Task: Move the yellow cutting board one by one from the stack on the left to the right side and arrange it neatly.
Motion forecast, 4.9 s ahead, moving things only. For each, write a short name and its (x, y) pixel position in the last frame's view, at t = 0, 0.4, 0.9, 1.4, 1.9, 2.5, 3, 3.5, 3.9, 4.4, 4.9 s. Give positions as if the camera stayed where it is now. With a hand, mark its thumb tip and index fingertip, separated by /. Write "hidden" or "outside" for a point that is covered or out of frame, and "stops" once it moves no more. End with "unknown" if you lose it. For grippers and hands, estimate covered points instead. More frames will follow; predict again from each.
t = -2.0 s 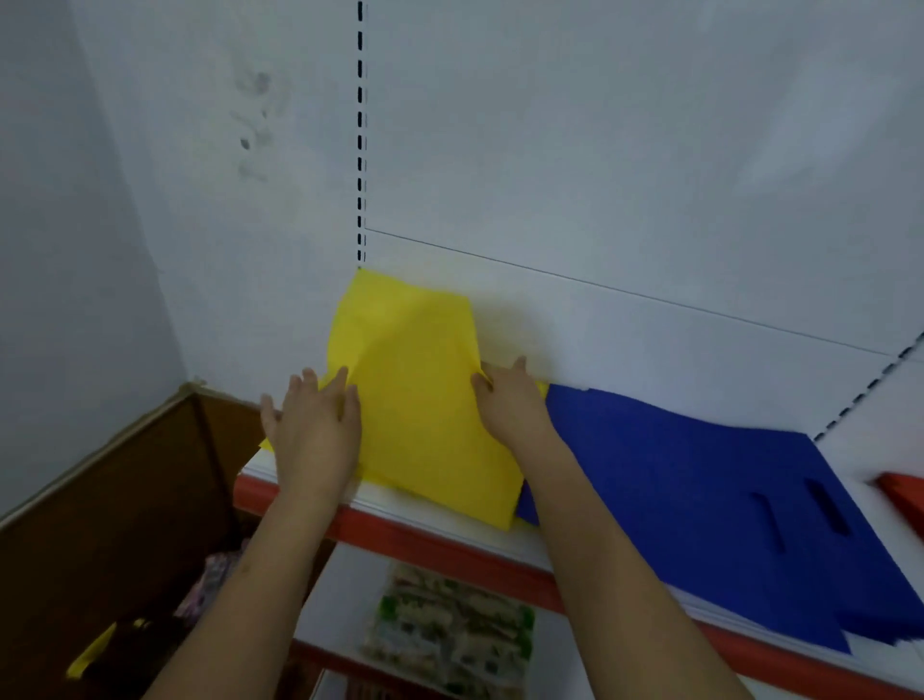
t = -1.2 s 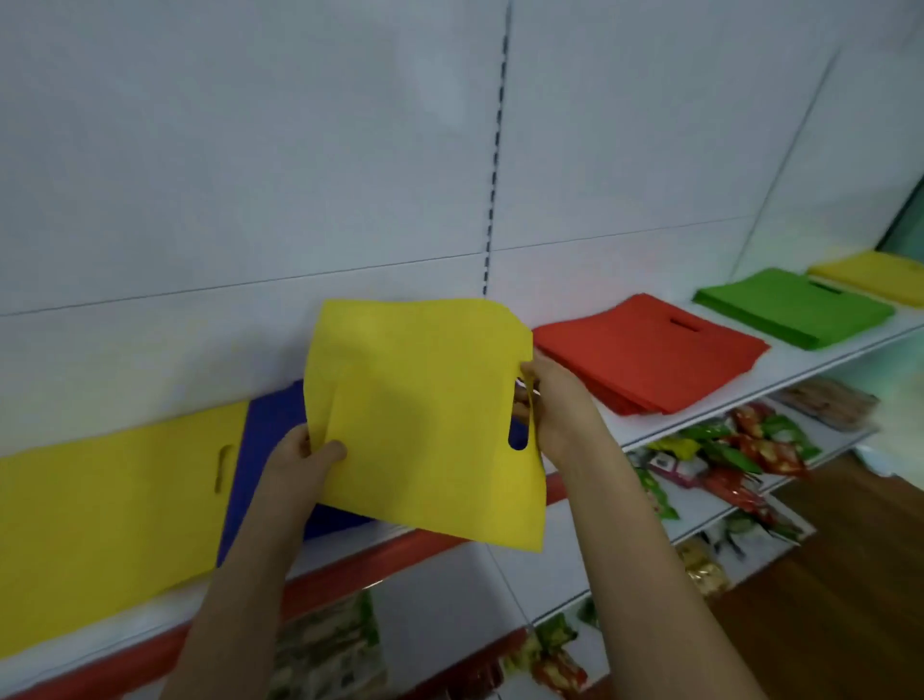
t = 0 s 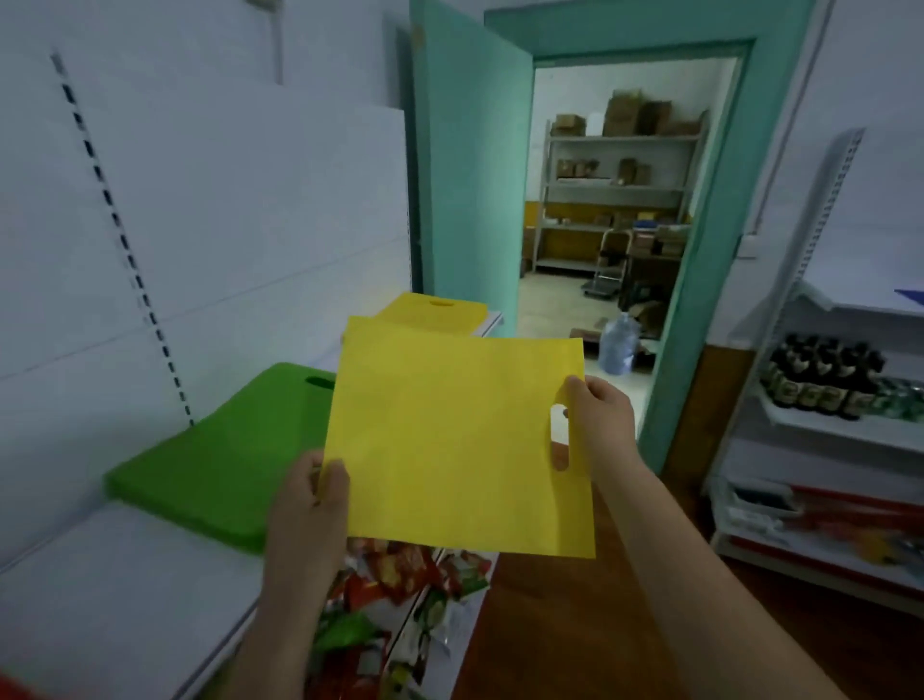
yellow flat bag with handle slot: (458, 440) (475, 340) (450, 321) (430, 324) (425, 318) stops
left hand: (341, 452)/(352, 467) (401, 345)/(402, 345) (412, 344)/(409, 342) (407, 339)/(383, 340) (408, 326)/(379, 324) (435, 365)/(399, 367) (358, 519)/(316, 502) unknown
right hand: (573, 382)/(571, 411) (538, 309)/(544, 326) (466, 292)/(463, 291) (426, 292)/(424, 293) (409, 278)/(405, 274) (366, 321)/(337, 314) (180, 419)/(127, 400) unknown

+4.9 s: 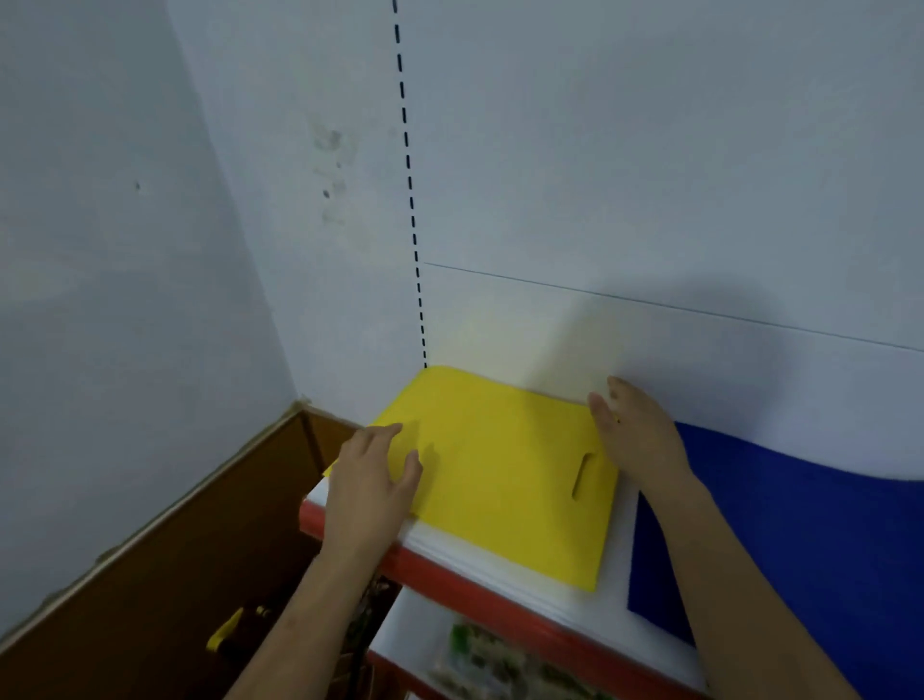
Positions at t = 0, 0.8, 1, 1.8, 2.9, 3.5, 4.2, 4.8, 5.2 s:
yellow flat bag with handle slot: (491, 465) (507, 428) (614, 458) hidden hidden hidden hidden hidden hidden
left hand: (414, 450)/(399, 422) (429, 418)/(428, 386) (519, 452)/(525, 423) unknown
right hand: (589, 396)/(609, 380) (578, 377)/(566, 406) (728, 415)/(712, 410) unknown

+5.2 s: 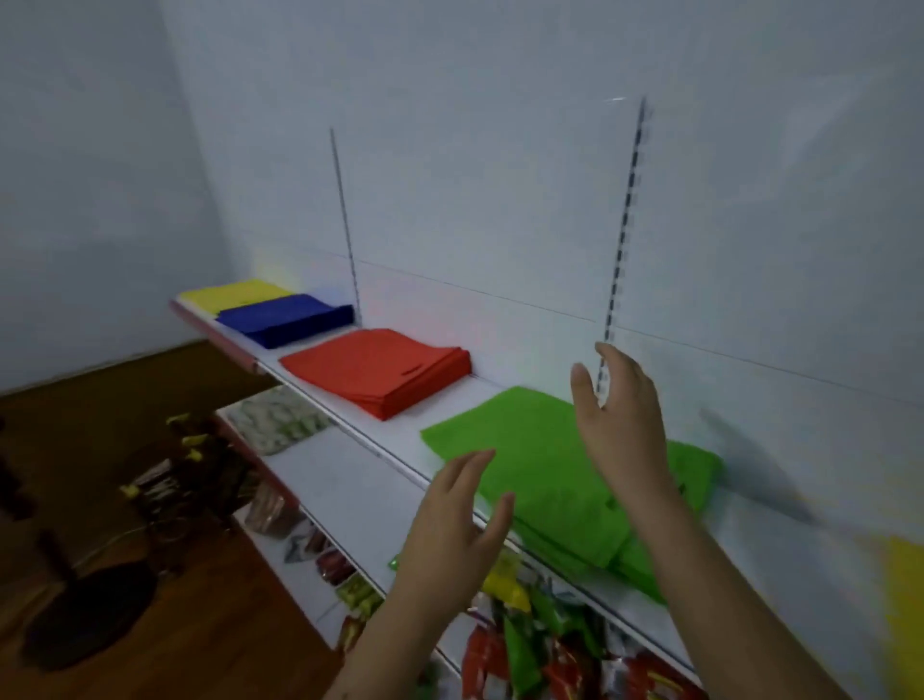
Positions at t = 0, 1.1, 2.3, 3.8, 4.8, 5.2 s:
yellow flat bag with handle slot: (231, 296) (231, 296) (231, 296) (207, 284) (389, 529) (671, 655)
left hand: (513, 487)/(498, 438) (175, 314)/(171, 302) (203, 282)/(205, 278) (204, 288)/(201, 298) (386, 444)/(434, 486) (580, 528)/(582, 553)
right hand: (577, 367)/(597, 344) (225, 267)/(247, 260) (259, 286)/(288, 283) (210, 286)/(213, 288) (346, 638)/(347, 619) outside

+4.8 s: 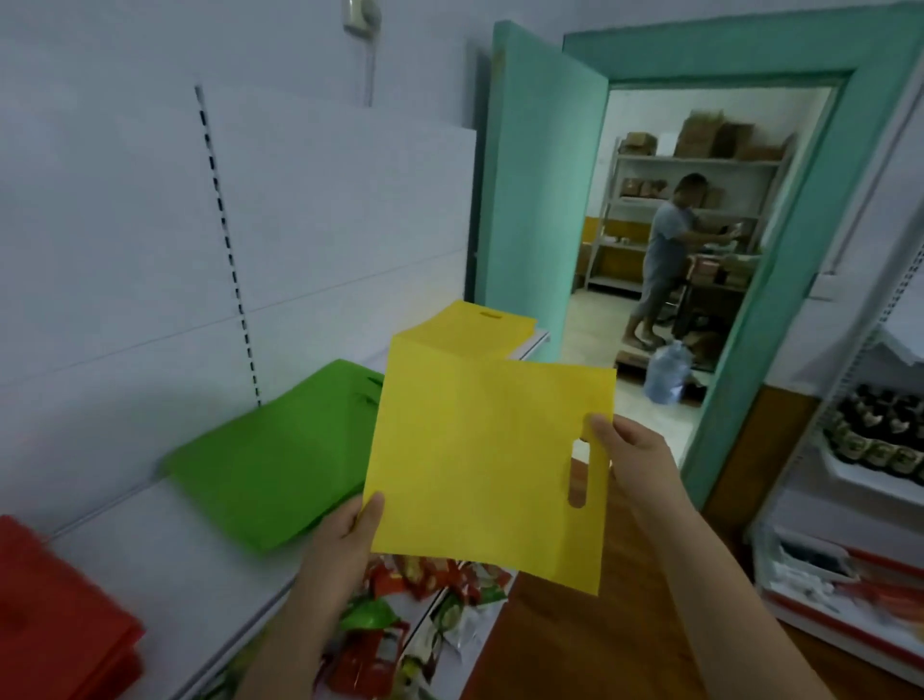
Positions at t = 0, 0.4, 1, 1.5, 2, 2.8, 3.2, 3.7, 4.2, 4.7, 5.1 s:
yellow flat bag with handle slot: (488, 462) (508, 372) (508, 327) (478, 337) (471, 330) stops
left hand: (388, 483)/(386, 493) (431, 402)/(435, 415) (466, 357)/(469, 365) (447, 352)/(434, 355) (450, 323)/(420, 329) (370, 545)/(285, 581) unknown
right hand: (594, 411)/(580, 424) (583, 332)/(577, 353) (528, 282)/(523, 292) (475, 298)/(473, 300) (460, 283)/(458, 275) (192, 441)/(122, 413) unknown

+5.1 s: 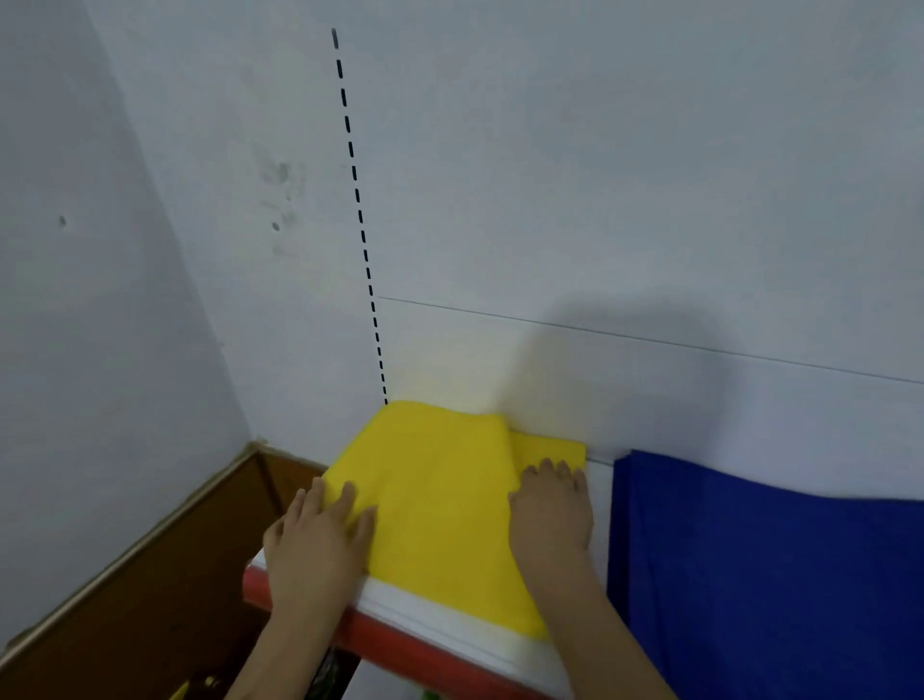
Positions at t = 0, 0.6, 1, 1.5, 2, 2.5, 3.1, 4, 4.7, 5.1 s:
yellow flat bag with handle slot: (440, 505) (537, 501) outside hidden hidden hidden hidden hidden hidden hidden
left hand: (372, 505)/(356, 478) (445, 514)/(429, 433) outside/(803, 647) unknown
right hand: (520, 483)/(537, 461) (632, 518)/(663, 503) unknown

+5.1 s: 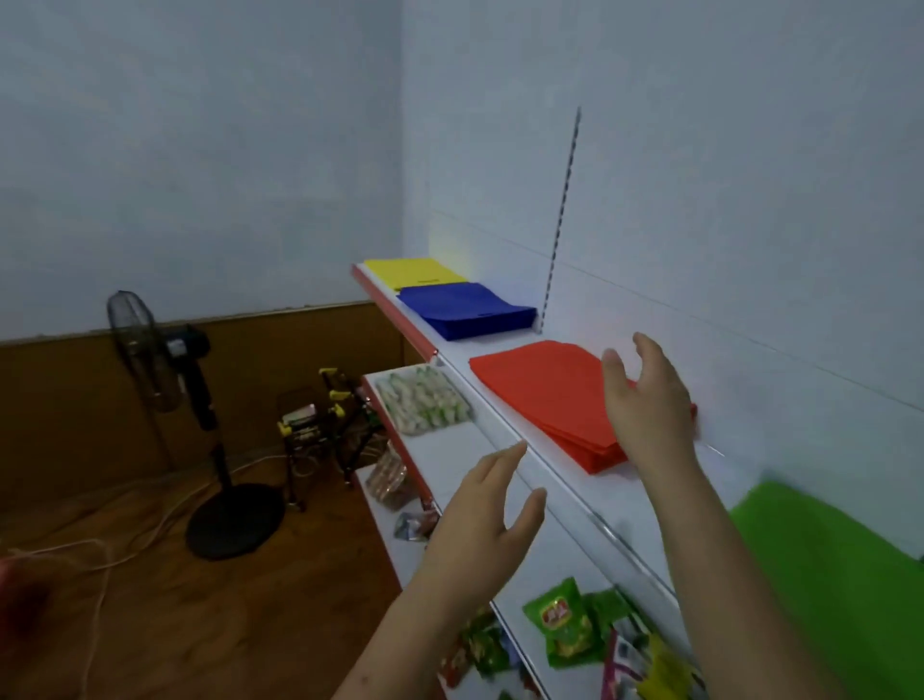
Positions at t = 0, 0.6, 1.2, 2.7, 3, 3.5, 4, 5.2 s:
yellow flat bag with handle slot: (413, 271) (413, 271) (413, 271) (392, 243) (403, 261) (375, 321) (351, 485) hidden
left hand: (548, 485)/(529, 429) (391, 312)/(389, 293) (379, 263)/(380, 254) (378, 242)/(380, 235) (391, 251)/(403, 248) (391, 298)/(385, 299) (395, 423)/(399, 429) unknown
right hand: (609, 348)/(634, 329) (443, 251)/(464, 248) (434, 235)/(453, 235) (412, 234)/(417, 239) (430, 247)/(430, 253) (367, 324)/(372, 328) (233, 593)/(263, 572) unknown

